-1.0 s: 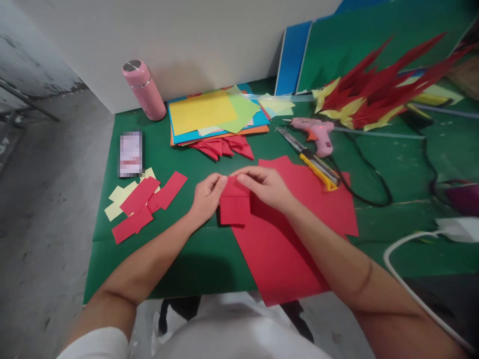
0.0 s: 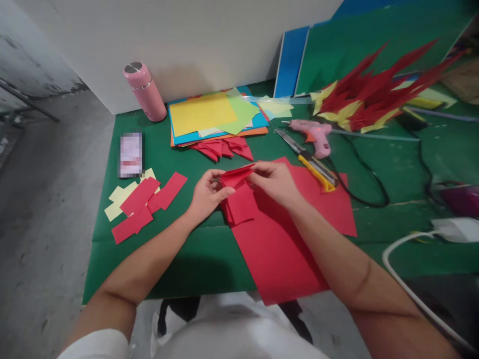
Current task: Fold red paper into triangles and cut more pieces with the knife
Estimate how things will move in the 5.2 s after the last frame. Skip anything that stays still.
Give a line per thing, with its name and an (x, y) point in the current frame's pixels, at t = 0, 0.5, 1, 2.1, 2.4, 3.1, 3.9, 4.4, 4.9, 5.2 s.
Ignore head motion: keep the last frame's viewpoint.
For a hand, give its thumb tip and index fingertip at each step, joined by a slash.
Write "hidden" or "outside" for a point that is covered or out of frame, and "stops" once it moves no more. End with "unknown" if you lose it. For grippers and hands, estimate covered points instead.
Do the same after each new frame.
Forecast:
yellow utility knife: (306, 161) (306, 161) (306, 161) (306, 161) (306, 161) (306, 161) (306, 161) (294, 165) (283, 169) (276, 171)
red paper rectangle: (239, 201) (238, 201) (225, 201) (221, 209) (218, 210) (223, 208) (223, 212) (224, 209) (221, 208) (218, 205)
red paper rectangle: (239, 194) (240, 191) (259, 169) stops
left hand: (237, 188)/(224, 176) (237, 185)/(221, 172) (223, 179)/(223, 175) (224, 187)/(217, 180) (224, 185)/(221, 188) (221, 196)/(225, 197) (225, 206)/(227, 201) (234, 218)/(231, 194) (216, 202)/(223, 187) (209, 199)/(220, 199)
right hand: (241, 174)/(244, 178) (242, 173)/(249, 176) (276, 148)/(278, 137) (225, 188)/(231, 196) (224, 188)/(230, 197) (221, 187)/(227, 188) (240, 192)/(241, 195) unknown

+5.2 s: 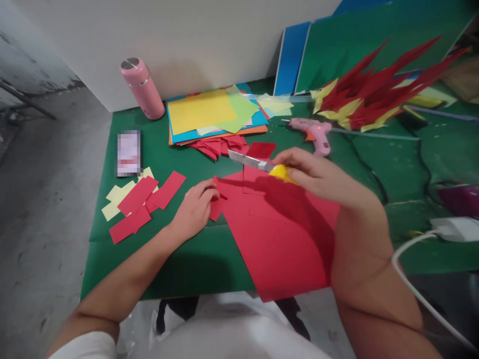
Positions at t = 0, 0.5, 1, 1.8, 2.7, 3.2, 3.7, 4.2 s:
yellow utility knife: (275, 171) (265, 190) (263, 196) (255, 198) (259, 196) (258, 196) (252, 193) (251, 192)
left hand: (208, 199)/(219, 198) (201, 201)/(217, 191) (197, 207)/(217, 198) (202, 207)/(219, 200) stops
right hand: (282, 173)/(272, 165) (264, 196)/(258, 189) (253, 198)/(247, 192) (250, 201)/(242, 196) (256, 198)/(247, 195) (254, 196)/(247, 194) (242, 197)/(235, 192) (243, 194)/(235, 190)

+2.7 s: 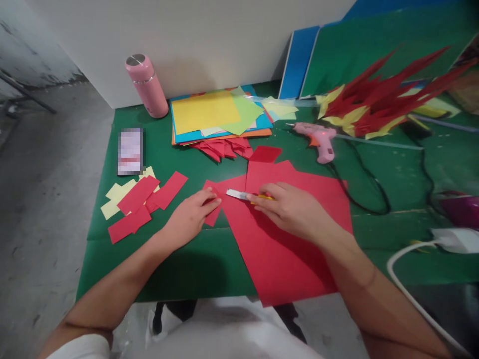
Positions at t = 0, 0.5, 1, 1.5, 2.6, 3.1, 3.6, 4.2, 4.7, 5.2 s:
yellow utility knife: (262, 199) (260, 199) (255, 196) (253, 194) (268, 185) (286, 197) (283, 204) stops
red paper rectangle: (213, 205) (212, 204) (212, 204) (212, 205) (214, 211) (215, 212) (212, 216) (216, 239) (212, 244) (212, 244)
red paper rectangle: (261, 171) (261, 171) (261, 171) (261, 171) (261, 171) (261, 171) (261, 171) (261, 171) (264, 168) (265, 155)
left hand: (204, 208)/(221, 203) (205, 208)/(221, 203) (205, 208)/(222, 202) (207, 208)/(221, 203) (204, 215)/(221, 208) (221, 220)/(225, 196) (222, 225)/(222, 207) (223, 227)/(228, 210) (218, 211)/(221, 194) (212, 199)/(214, 184)
right hand: (258, 202)/(249, 198) (256, 200)/(248, 197) (244, 200)/(237, 194) (245, 197)/(237, 193) (268, 190)/(259, 182) (283, 200)/(267, 194) (275, 162)/(288, 158) (270, 154)/(282, 156) (283, 150)/(279, 149) (309, 135)/(296, 134)

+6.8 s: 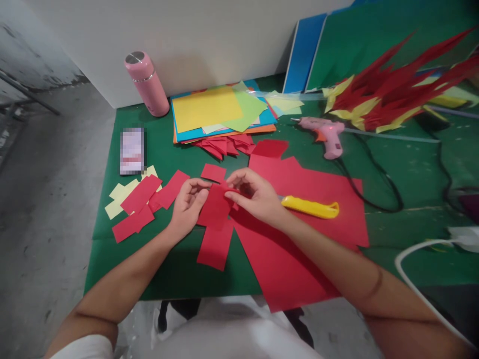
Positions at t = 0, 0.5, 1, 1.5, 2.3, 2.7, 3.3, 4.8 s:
yellow utility knife: (289, 202) (289, 202) (289, 202) (289, 202) (289, 202) (285, 199) (276, 199) (268, 194)
red paper rectangle: (215, 206) (217, 214) (220, 215) (221, 216) (212, 208) (211, 206) (213, 203) (213, 203)
left hand: (209, 190)/(206, 187) (217, 195)/(204, 188) (219, 197)/(211, 194) (220, 196)/(217, 197) (207, 187)/(204, 190) (209, 189)/(209, 183) (214, 199)/(212, 183) (216, 198)/(210, 181)
right hand: (225, 191)/(229, 184) (222, 192)/(221, 194) (222, 194)/(225, 201) (221, 198)/(224, 205) (244, 188)/(251, 195) (272, 208)/(275, 195) (270, 201)/(258, 198) (259, 194)/(250, 189)

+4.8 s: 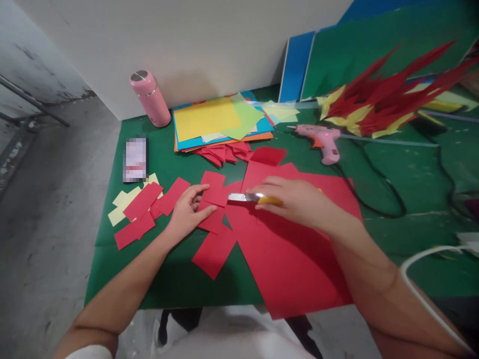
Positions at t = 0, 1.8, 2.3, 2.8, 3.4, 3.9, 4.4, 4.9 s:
yellow utility knife: (266, 199) (258, 201) (251, 198) (251, 196) (263, 183) (273, 184) (276, 196) (276, 196)
red paper rectangle: (213, 209) (214, 213) (214, 213) (214, 212) (214, 216) (215, 215) (217, 224) (216, 243)
left hand: (216, 204)/(210, 188) (211, 210)/(215, 211) (211, 210)/(214, 211) (211, 210)/(214, 212) (211, 210)/(220, 201) (205, 215)/(215, 194) (224, 224)/(221, 205) (211, 204)/(213, 197)
right hand: (258, 200)/(249, 195) (242, 203)/(239, 204) (234, 204)/(230, 200) (235, 201)/(232, 196) (259, 186)/(251, 181) (266, 185)/(255, 180) (277, 161)/(277, 152) (279, 153)/(276, 158)

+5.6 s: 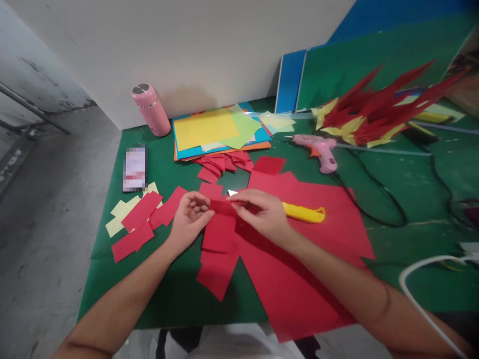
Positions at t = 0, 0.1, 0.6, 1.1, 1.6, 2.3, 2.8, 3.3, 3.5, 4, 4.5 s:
yellow utility knife: (280, 207) (280, 207) (280, 207) (280, 207) (280, 207) (280, 207) (273, 205) (269, 205) (268, 208) (263, 208) (262, 203)
red paper rectangle: (220, 224) (216, 223) (216, 230) (221, 233) (223, 235) (223, 237) (209, 223) (213, 214) (210, 212) (220, 222) (220, 223)
left hand: (212, 209)/(202, 200) (211, 208)/(202, 200) (212, 209)/(203, 200) (219, 214)/(213, 205) (219, 213)/(214, 214) (223, 218)/(216, 220) (204, 202)/(196, 198) (214, 215)/(207, 195) (209, 210)/(202, 191) (210, 215)/(219, 205) (230, 243)/(232, 224)
right hand: (236, 202)/(227, 200) (235, 207)/(220, 205) (239, 211)/(213, 211) (222, 212)/(223, 218) (222, 212)/(222, 218) (223, 216)/(227, 223) (251, 204)/(257, 201) (260, 211)/(258, 206) (260, 212)/(254, 209) (253, 211)/(246, 208) (251, 209)/(244, 207)

